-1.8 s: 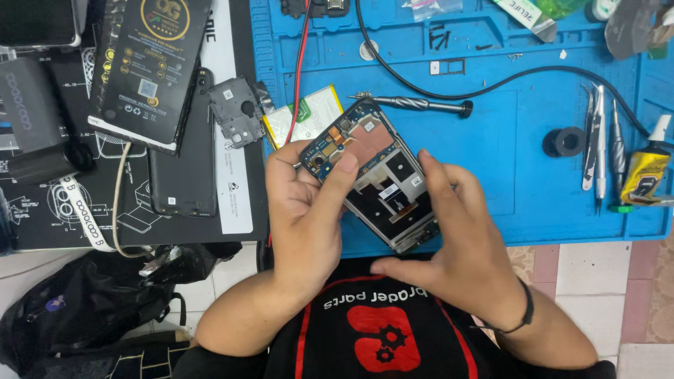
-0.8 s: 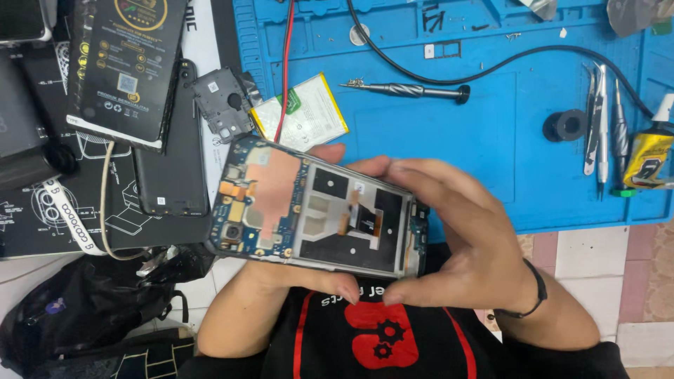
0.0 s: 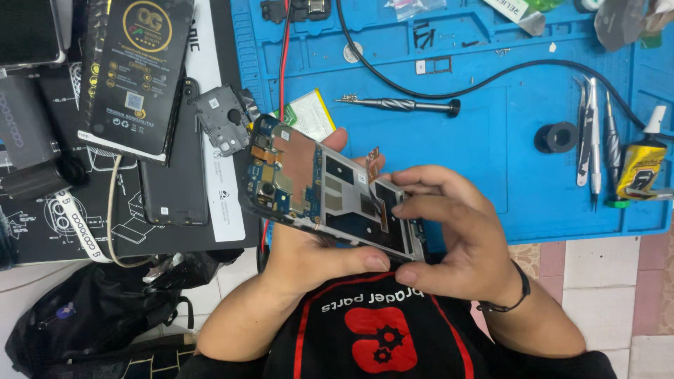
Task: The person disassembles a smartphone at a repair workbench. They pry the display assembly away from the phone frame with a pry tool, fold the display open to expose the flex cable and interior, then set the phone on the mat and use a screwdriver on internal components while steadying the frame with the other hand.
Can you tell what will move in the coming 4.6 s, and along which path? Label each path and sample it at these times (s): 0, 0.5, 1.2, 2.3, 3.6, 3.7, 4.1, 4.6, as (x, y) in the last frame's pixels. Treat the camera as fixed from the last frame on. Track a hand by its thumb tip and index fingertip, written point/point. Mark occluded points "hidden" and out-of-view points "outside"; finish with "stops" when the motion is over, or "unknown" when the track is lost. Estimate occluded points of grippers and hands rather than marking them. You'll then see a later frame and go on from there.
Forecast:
smartphone frame: (332, 192) (364, 182) (390, 189) (384, 193) (380, 190) (383, 189) (414, 164) (397, 157)
motherboard with copper shield: (284, 171) (330, 157) (355, 156) (345, 158) (343, 154) (347, 153) hidden hidden
left hand: (384, 260)/(338, 137) (387, 230)/(346, 130) (407, 243)/(369, 145) (393, 237)/(303, 126) (391, 231)/(305, 126) (399, 228)/(308, 128) (432, 214)/(328, 94) (419, 199)/(309, 85)
right hand: (397, 279)/(398, 209) (416, 259)/(410, 209) (449, 263)/(437, 216) (446, 262)/(434, 218) (438, 260)/(432, 212) (443, 257)/(434, 211) (480, 237)/(460, 199) (468, 238)/(463, 170)

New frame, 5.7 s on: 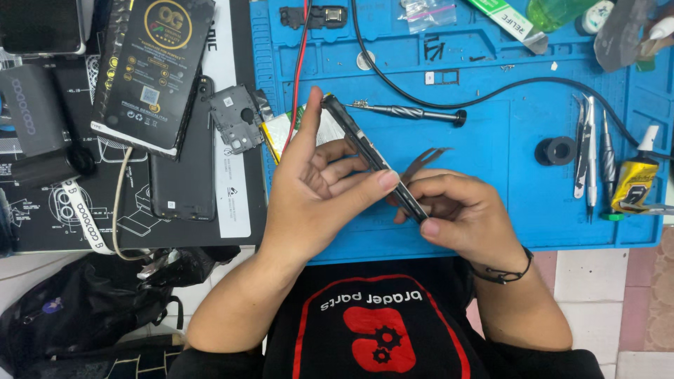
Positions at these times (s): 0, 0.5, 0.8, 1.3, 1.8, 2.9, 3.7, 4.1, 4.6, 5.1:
smartphone frame: (374, 158) (366, 160) (365, 166) (372, 156) (375, 157) (375, 166) (366, 176) stops
left hand: (383, 185)/(311, 92) (396, 218)/(298, 99) (398, 226)/(296, 108) (412, 215)/(299, 108) (406, 214)/(304, 93) (408, 229)/(308, 113) (388, 227)/(320, 125) (371, 219)/(293, 97) (352, 204)/(322, 125) (337, 193)/(323, 136)
right hand: (423, 226)/(407, 194) (417, 222)/(403, 197) (416, 227)/(403, 199) (430, 223)/(409, 192) (427, 240)/(407, 195) (418, 251)/(400, 198) (397, 273)/(393, 221) (387, 269)/(388, 222) (381, 266)/(387, 226) (380, 262)/(389, 227)

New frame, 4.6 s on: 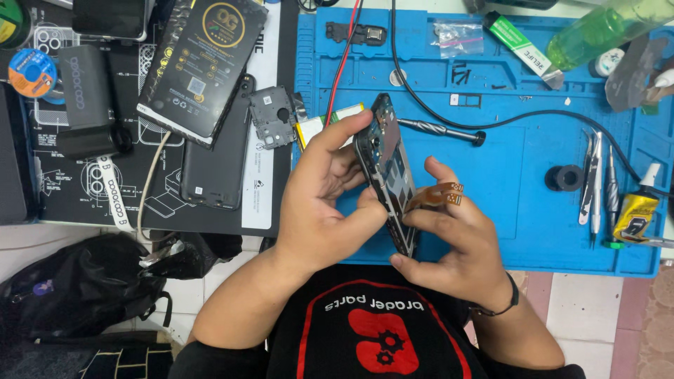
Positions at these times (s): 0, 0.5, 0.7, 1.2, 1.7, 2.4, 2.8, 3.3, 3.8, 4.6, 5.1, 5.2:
smartphone frame: (388, 174) (388, 174) (387, 172) (392, 167) (403, 180) (435, 190) (449, 190) (458, 195) (464, 196) (477, 196) (474, 192) (472, 190)
phone display panel with flex cable: hidden hidden hidden hidden (389, 161) (424, 190) (440, 188) (443, 192) (444, 193) (458, 183) (450, 175) (447, 173)
motherboard with copper shield: (383, 137) (385, 141) (385, 140) (391, 144) (407, 173) hidden hidden hidden hidden hidden hidden hidden
left hand: (377, 197)/(363, 127) (367, 187)/(364, 136) (362, 184)/(362, 136) (350, 182)/(356, 138) (362, 203)/(375, 172) (410, 237)/(404, 171) (428, 255)/(431, 204) (429, 255)/(428, 148) (434, 244)/(444, 160) (444, 243)/(469, 227) (428, 233)/(458, 203) (430, 233)/(449, 201)
right hand: (394, 257)/(404, 221) (393, 255)/(405, 222) (392, 252)/(404, 218) (382, 241)/(449, 173) (377, 232)/(446, 156) (409, 244)/(443, 159) (423, 254)/(439, 161) (431, 254)/(437, 161) (425, 254)/(435, 174) (433, 256)/(444, 201) (439, 255)/(440, 197) (436, 250)/(441, 189)

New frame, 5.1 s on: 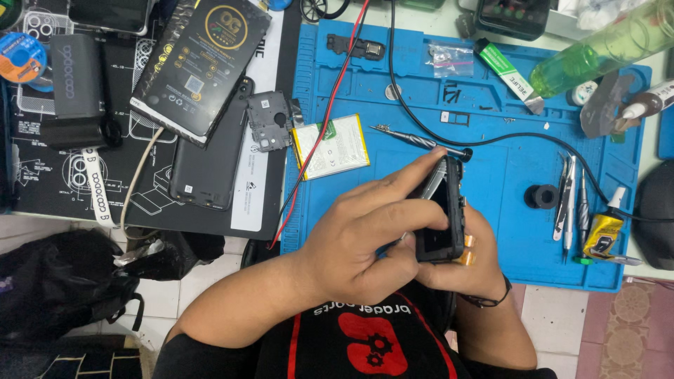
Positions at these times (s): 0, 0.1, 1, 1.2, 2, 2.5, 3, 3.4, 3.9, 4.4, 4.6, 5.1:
smartphone frame: (448, 208) (446, 206) (367, 192) (368, 195) (361, 193) (378, 200) (390, 206) (392, 208) (393, 207) (390, 203) (385, 202) (375, 209)
phone display panel with flex cable: (427, 193) (424, 190) (326, 199) (325, 200) (319, 203) (338, 212) (365, 193) (372, 195) (375, 192) (369, 188) (366, 185) (323, 205)
motherboard with copper shield: hidden hidden (390, 202) (393, 210) (401, 224) (429, 216) (423, 194) (407, 206) (404, 202) (392, 198) (386, 194) (358, 184)
left hand: (405, 244)/(433, 218) (407, 244)/(425, 216) (361, 209)/(338, 187) (364, 208)/(338, 186) (362, 206)/(334, 185) (376, 222)/(355, 204) (388, 229)/(375, 218) (388, 231)/(384, 221) (388, 231)/(382, 217) (387, 225)/(377, 213) (386, 222)/(371, 215) (358, 203)/(337, 184)
right hand: (414, 265)/(417, 211) (412, 261)/(419, 204) (430, 269)/(408, 177) (389, 248)/(405, 183) (411, 260)/(390, 238) (448, 214)/(433, 176) (440, 165)/(420, 157) (409, 210)/(416, 172) (404, 224)/(421, 176) (397, 223)/(404, 171) (393, 225)/(400, 174) (460, 253)/(383, 168)

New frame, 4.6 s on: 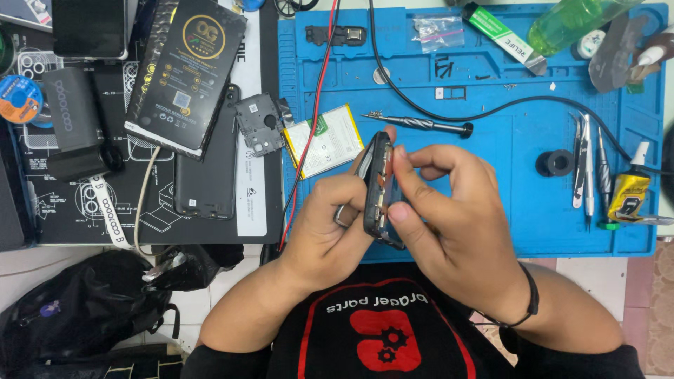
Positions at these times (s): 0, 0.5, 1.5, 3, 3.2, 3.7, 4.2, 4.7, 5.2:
smartphone frame: (382, 189) (372, 199) (384, 193) (411, 180) (413, 182) (419, 189) (421, 182) (426, 170) (433, 169)
phone display panel with flex cable: (360, 174) (319, 201) (360, 214) (357, 199) (357, 201) (353, 201) (358, 193) (367, 166) (367, 166)
motherboard with copper shield: (383, 181) (351, 174) (374, 171) hidden hidden hidden hidden hidden hidden
left hand: (387, 211)/(369, 205) (355, 193)/(331, 177) (365, 195)/(355, 163) (359, 172)/(355, 119) (358, 174)/(356, 121) (349, 177)/(349, 120) (365, 160)/(343, 111) (389, 205)/(360, 141) (372, 206)/(358, 137)
right hand: (395, 213)/(394, 157) (462, 237)/(379, 153) (392, 263)/(385, 163) (416, 241)/(396, 161) (418, 243)/(399, 165) (436, 240)/(403, 168) (434, 229)/(406, 162) (423, 213)/(410, 150) (439, 206)/(417, 146)

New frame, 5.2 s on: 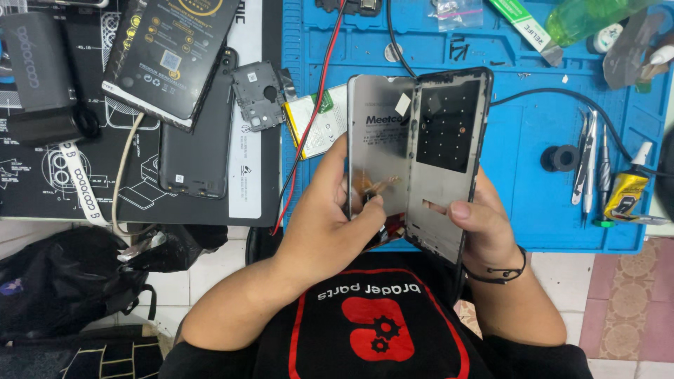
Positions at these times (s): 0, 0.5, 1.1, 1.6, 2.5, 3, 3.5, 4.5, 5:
smartphone frame: (448, 165) (442, 166) (454, 174) (465, 190) (463, 179) (461, 182) (459, 187) (501, 156) (490, 143)
phone display panel with flex cable: (379, 158) (374, 157) (373, 164) (380, 176) (375, 162) (366, 169) (363, 171) (211, 190) outside
left hand: (382, 200)/(372, 126) (395, 191)/(376, 133) (391, 200)/(374, 136) (389, 219)/(383, 152) (394, 215)/(366, 137) (387, 226)/(367, 137) (378, 226)/(356, 143) (215, 201)/(194, 160) outside
right hand: (455, 204)/(428, 139) (435, 211)/(424, 147) (469, 188)/(431, 168) (469, 216)/(438, 174) (460, 200)/(437, 171) (464, 215)/(436, 182) (467, 216)/(428, 183) (496, 176)/(480, 159) (492, 166)/(479, 138)

